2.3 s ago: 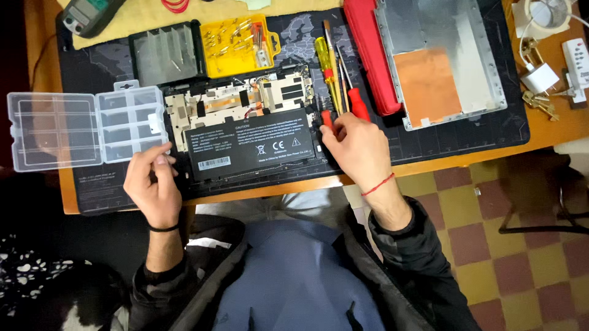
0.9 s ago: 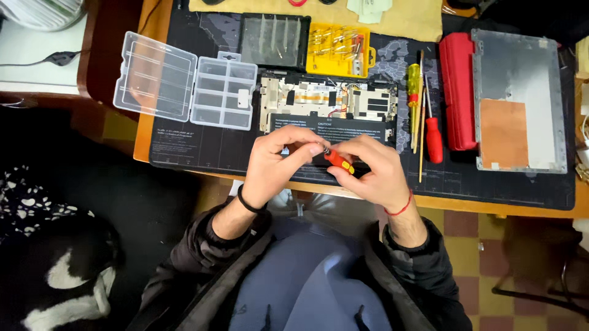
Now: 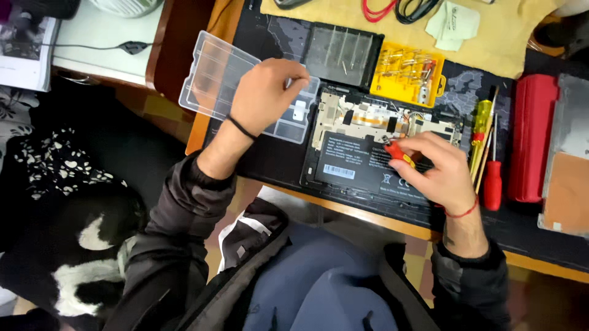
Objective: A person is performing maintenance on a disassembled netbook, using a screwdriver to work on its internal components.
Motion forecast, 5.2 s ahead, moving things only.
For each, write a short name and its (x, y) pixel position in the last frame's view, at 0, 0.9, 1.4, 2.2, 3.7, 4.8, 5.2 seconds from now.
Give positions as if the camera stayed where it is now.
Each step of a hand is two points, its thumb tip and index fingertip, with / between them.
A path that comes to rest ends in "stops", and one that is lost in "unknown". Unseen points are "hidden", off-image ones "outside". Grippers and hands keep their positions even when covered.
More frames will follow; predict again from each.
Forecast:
red and yellow screwdriver: (399, 154) (408, 150) (411, 151) (412, 149) (415, 149) (417, 148) (418, 154)
left hand: (305, 78)/(306, 85) (347, 67)/(344, 71) (343, 52)/(346, 56) (333, 69)/(330, 78) (351, 58)/(348, 58) (392, 109)/(408, 106) (404, 135)/(411, 129)
right hand: (392, 162)/(397, 148) (400, 156)/(407, 142) (401, 156)/(410, 144) (405, 152)/(410, 142) (405, 154)/(413, 142) (407, 152)/(413, 140) (406, 157)/(414, 145)

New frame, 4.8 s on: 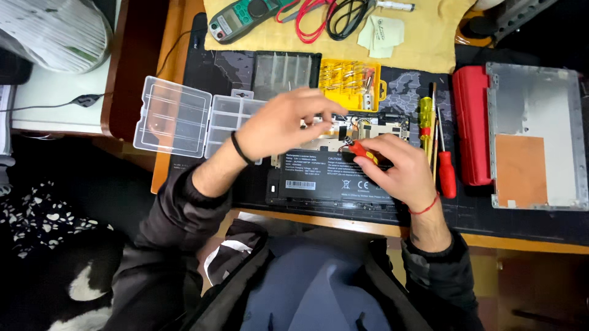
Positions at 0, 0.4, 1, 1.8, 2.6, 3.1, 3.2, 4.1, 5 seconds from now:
red and yellow screwdriver: (364, 153) (363, 158) (367, 162) (336, 167) (334, 161) (334, 153) (333, 150) (321, 147) (333, 150)
small metal screwdriver bit: hidden (346, 146) (341, 148) (311, 160) (297, 156) (292, 165) (292, 166) (278, 169) (288, 164)
left hand: (330, 121)/(343, 117) (343, 143)/(348, 138) (338, 146)/(342, 141) (305, 158)/(307, 152) (291, 157)/(294, 152) (290, 182)/(289, 156) (283, 189)/(277, 154) (267, 172)/(270, 170) (278, 167)/(280, 165)
right hand: (356, 157)/(359, 145) (354, 163)/(358, 150) (355, 160)/(359, 150) (327, 172)/(330, 157) (340, 164)/(339, 151) (335, 158)/(350, 134) (335, 154)/(347, 131) (323, 150)/(332, 127) (328, 156)/(335, 135)

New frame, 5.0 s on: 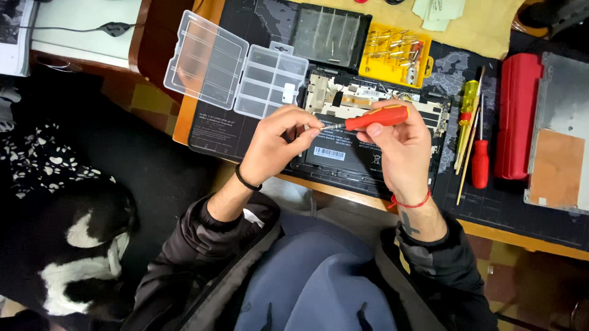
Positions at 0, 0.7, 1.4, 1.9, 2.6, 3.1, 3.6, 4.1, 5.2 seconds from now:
red and yellow screwdriver: (375, 119) (367, 110) (328, 107) (330, 108) (327, 111) (322, 120) (335, 105) (361, 120) (415, 168)
small metal screwdriver bit: (326, 128) (327, 132) hidden hidden hidden hidden (309, 127) (320, 126) (382, 153)
left hand: (316, 129)/(319, 126) (275, 116)/(282, 108) (269, 118)/(273, 118) (267, 118)/(271, 124) (268, 118)/(273, 124) (269, 118)/(273, 124) (277, 119)/(282, 121) (316, 127)/(321, 127) (382, 153)/(384, 145)
right hand: (371, 124)/(380, 104) (360, 121)/(385, 77) (324, 118)/(327, 84) (326, 119)/(332, 86) (327, 122)/(330, 90) (323, 126)/(315, 102) (333, 114)/(342, 78) (353, 133)/(377, 109) (413, 174)/(423, 164)

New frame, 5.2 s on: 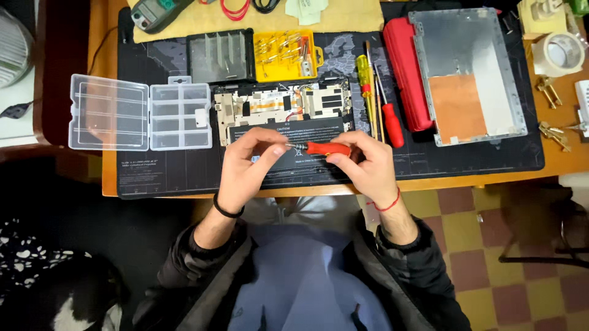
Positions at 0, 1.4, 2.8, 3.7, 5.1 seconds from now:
red and yellow screwdriver: (327, 149) (348, 141) (383, 109) (370, 116) (370, 117)
small metal screwdriver bit: (290, 145) (305, 136) (355, 132) hidden hidden
left hand: (285, 145)/(286, 137) (292, 147)/(289, 132) (213, 139)/(222, 135) stops
right hand: (327, 155)/(333, 142) (346, 147)/(354, 132) (383, 112)/(395, 81) (363, 123)/(374, 93) (363, 125)/(374, 96)

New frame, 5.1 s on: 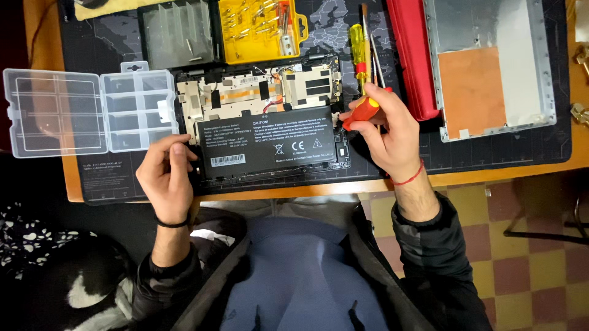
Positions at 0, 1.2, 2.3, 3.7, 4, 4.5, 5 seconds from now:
red and yellow screwdriver: (362, 112) (349, 118) (346, 124) (351, 117) (350, 117) (362, 101) (365, 97)
right hand: (353, 122)/(367, 86) (348, 120)/(339, 101) (335, 131)/(334, 119) (356, 116)/(346, 106) (343, 125)/(345, 104) (367, 102)/(363, 80) (366, 100)/(377, 72)

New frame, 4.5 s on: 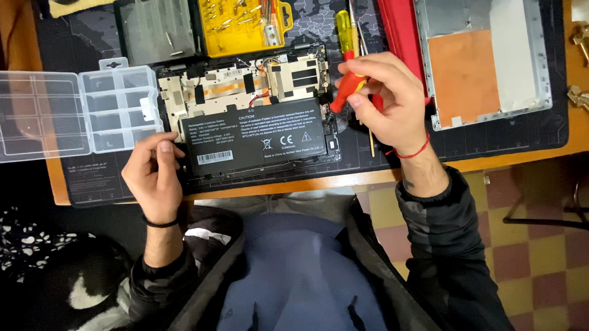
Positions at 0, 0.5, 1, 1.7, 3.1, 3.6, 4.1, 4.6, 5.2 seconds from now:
red and yellow screwdriver: (347, 90) (351, 86) (354, 75) (343, 88) (337, 108) (337, 111) (336, 111) (336, 113) (347, 92)
left hand: (162, 140)/(175, 136) (162, 140)/(172, 135) (158, 141)/(171, 135) (157, 139)/(170, 134) (150, 140)/(167, 133) (152, 140)/(167, 133) stops
right hand: (352, 92)/(348, 67) (352, 89)/(362, 59) (361, 74)/(364, 36) (337, 107)/(345, 58) (343, 114)/(331, 85) (342, 116)/(329, 94) (341, 119)/(331, 95) (326, 126)/(327, 92) (336, 104)/(348, 63)

